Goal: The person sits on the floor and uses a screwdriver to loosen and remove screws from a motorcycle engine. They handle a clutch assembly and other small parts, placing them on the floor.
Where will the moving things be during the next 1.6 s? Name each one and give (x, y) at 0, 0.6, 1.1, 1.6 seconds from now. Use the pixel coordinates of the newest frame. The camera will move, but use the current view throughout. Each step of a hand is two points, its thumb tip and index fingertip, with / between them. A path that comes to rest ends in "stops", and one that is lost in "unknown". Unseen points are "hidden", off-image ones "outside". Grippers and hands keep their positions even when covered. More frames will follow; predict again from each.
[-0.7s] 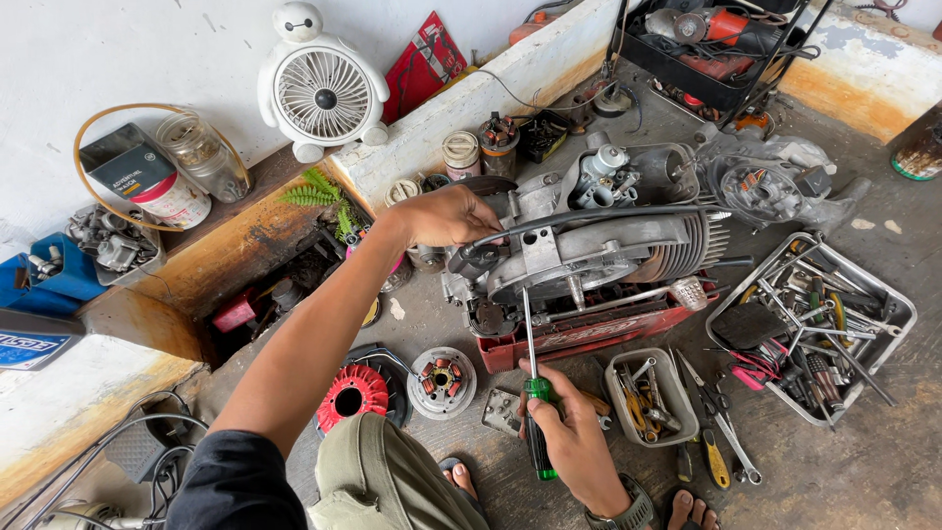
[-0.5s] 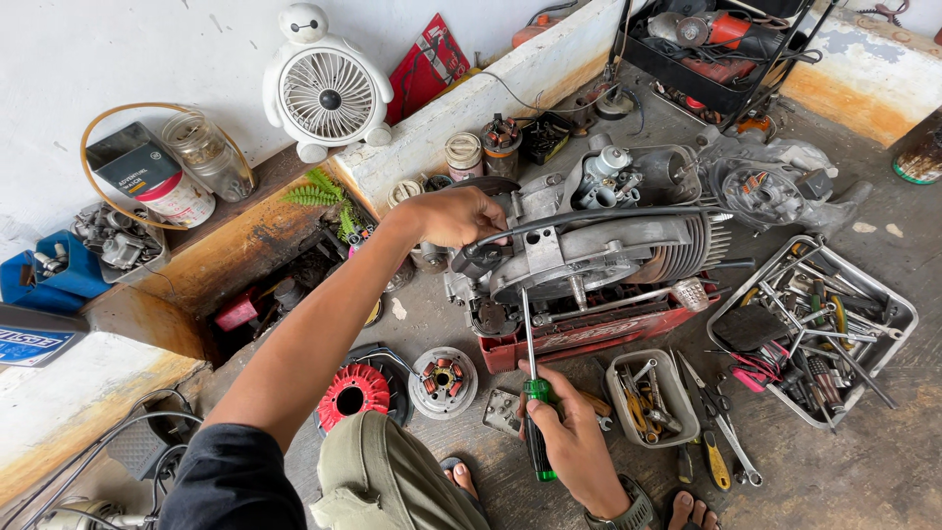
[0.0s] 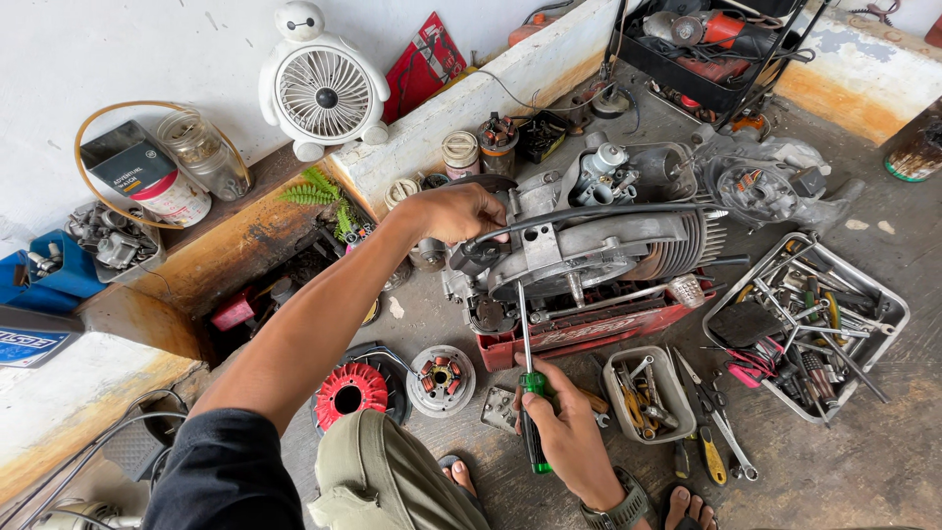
left hand: (502, 236)/(496, 244) (519, 242)/(488, 228) (499, 227)/(470, 217) (510, 240)/(476, 238)

